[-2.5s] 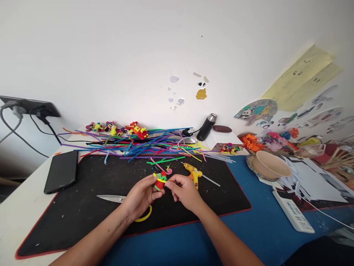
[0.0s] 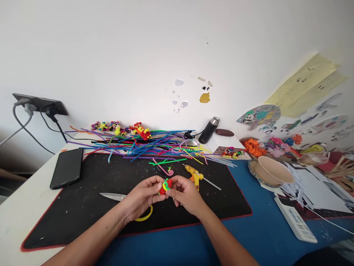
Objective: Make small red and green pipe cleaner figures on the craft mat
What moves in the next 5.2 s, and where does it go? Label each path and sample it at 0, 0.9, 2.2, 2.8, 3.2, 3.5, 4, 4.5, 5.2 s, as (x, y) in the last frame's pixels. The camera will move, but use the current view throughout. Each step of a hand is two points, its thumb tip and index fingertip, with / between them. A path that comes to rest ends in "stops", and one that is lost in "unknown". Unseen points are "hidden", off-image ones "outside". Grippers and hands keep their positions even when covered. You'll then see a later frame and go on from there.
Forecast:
left hand: (165, 185)/(163, 186) (174, 193)/(169, 188) (169, 195)/(170, 178) (170, 195)/(171, 178) (166, 185)/(167, 182) (168, 187)/(169, 180) (164, 180)/(163, 178) (166, 183)/(165, 182) (166, 185)/(166, 183)
right hand: (164, 191)/(167, 187) (170, 192)/(172, 191) (170, 186)/(169, 189) (171, 185)/(168, 188) (170, 187)/(168, 190) (171, 188)/(170, 193) (168, 183)/(169, 190) (171, 184)/(170, 190) (169, 188)/(171, 195)

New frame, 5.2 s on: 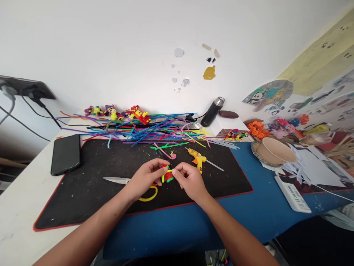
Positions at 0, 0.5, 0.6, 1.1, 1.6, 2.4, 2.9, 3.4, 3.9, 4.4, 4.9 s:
red and green pipe cleaner figure: (168, 175) (161, 168) stops
short yellow pipe cleaner: (166, 172) (167, 172) (167, 172) (166, 172) (161, 186) (163, 177) (163, 182) (161, 182) (163, 179) (164, 176) (161, 180)
left hand: (169, 168)/(169, 166) (163, 163)/(164, 162) (166, 167)/(164, 169) (159, 174)/(160, 181) (157, 187)/(151, 196) (161, 177)/(157, 183) (164, 183)/(161, 188) (161, 181)/(163, 187) (161, 184)/(161, 189) (158, 182)/(159, 186) (152, 178)/(156, 180)
right hand: (173, 170)/(174, 177) (172, 170)/(176, 176) (173, 169)/(177, 175) (170, 169)/(174, 175) (168, 181)/(170, 189) (168, 177)/(168, 184) (166, 179)/(165, 187) (164, 177)/(164, 187) (169, 174)/(170, 185) (172, 171)/(168, 184) (174, 174)/(171, 189)

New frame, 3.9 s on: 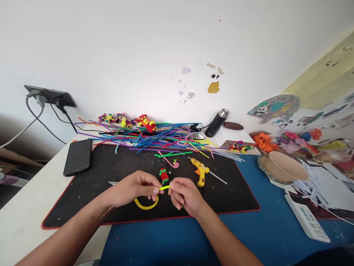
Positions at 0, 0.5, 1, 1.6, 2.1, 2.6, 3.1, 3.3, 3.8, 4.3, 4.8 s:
short yellow pipe cleaner: (164, 188) (165, 185) (162, 188) (164, 192) (165, 192) (165, 193) (167, 190) (167, 191) (167, 191) (166, 186) (166, 173)
left hand: (162, 192)/(162, 197) (159, 190)/(160, 195) (154, 185)/(158, 188) (166, 197)/(163, 200) (165, 195)/(160, 201) (164, 198)/(162, 201) (164, 192)/(161, 197) (164, 193)/(161, 199) (162, 195)/(160, 199) (163, 186)/(160, 192) (163, 175)/(160, 180)
right hand: (170, 183)/(170, 194) (173, 180)/(169, 193) (175, 183)/(172, 199) (172, 185)/(170, 200) (174, 182)/(168, 192) (171, 184)/(171, 195) (175, 184)/(174, 197) (174, 184)/(173, 196) (175, 184)/(173, 197) (172, 182)/(169, 192) (173, 176)/(170, 176)

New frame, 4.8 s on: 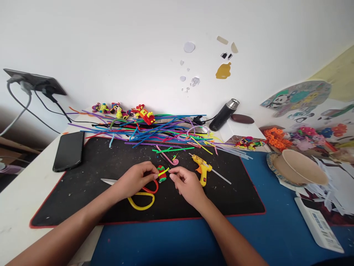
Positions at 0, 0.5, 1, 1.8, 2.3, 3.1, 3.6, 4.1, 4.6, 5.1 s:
red and green pipe cleaner figure: (161, 174) (161, 174) (161, 173) (159, 179) (160, 184) (161, 187) (167, 182) (170, 176) (170, 179) (170, 181)
short yellow pipe cleaner: (164, 171) (161, 173) (160, 173) (158, 175) (158, 181) (161, 183) (163, 178) (166, 178) (166, 179) (170, 179)
left hand: (159, 174)/(157, 179) (159, 172)/(159, 175) (163, 179)/(161, 169) (159, 187)/(163, 172) (160, 193)/(164, 175) (161, 195)/(170, 177) (167, 192)/(169, 174) (168, 185)/(163, 180) (168, 187)/(166, 184) (168, 182)/(165, 186)
right hand: (171, 175)/(168, 174) (167, 171)/(164, 171) (166, 170)/(165, 171) (164, 176)/(164, 179) (163, 179)/(162, 178) (166, 183)/(164, 182) (172, 178)/(172, 180) (175, 174)/(174, 176) (175, 175)/(173, 178) (175, 176)/(174, 180)

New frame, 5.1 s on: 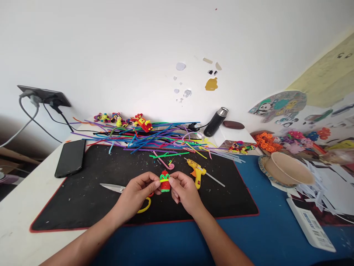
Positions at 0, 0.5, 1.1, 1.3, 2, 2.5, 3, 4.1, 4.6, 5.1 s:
red and green pipe cleaner figure: (165, 183) (168, 180) (168, 180) (168, 181) (168, 186) (166, 191) (164, 190) (164, 187) (162, 185) (163, 184)
left hand: (163, 182)/(160, 187) (166, 180)/(162, 183) (165, 178)/(166, 171) (165, 180)/(165, 172) (165, 183)/(166, 174) (164, 187)/(166, 178) (162, 187)/(165, 180) (163, 181)/(166, 180) (164, 179)/(168, 177) (165, 180)/(168, 176)
right hand: (169, 178)/(169, 182) (173, 174)/(172, 181) (173, 174)/(173, 182) (172, 176)/(172, 182) (172, 179)/(166, 182) (170, 184)/(163, 186) (170, 185)/(164, 190) (171, 182)/(167, 186) (167, 182)/(167, 185) (166, 182)/(167, 185)

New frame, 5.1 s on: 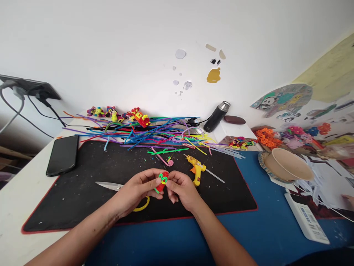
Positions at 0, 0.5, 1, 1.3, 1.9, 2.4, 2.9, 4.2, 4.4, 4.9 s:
red and green pipe cleaner figure: (161, 183) (158, 186) (158, 184) (157, 186) (158, 189) (158, 184) (158, 187) (168, 185) (167, 185) (160, 184)
left hand: (164, 179)/(167, 175) (161, 182)/(166, 178) (158, 181)/(163, 173) (158, 184)/(164, 175) (158, 187)/(166, 180) (159, 182)/(164, 174) (159, 183)/(164, 176) (166, 190)/(169, 175) (166, 189)/(169, 175) (170, 189)/(168, 175)
right hand: (165, 181)/(166, 183) (162, 183)/(166, 188) (163, 182)/(164, 188) (163, 184)/(164, 190) (162, 185)/(165, 187) (163, 179)/(165, 187) (164, 181)/(166, 188) (164, 185)/(168, 186) (164, 185)/(168, 187) (166, 179)/(165, 185)

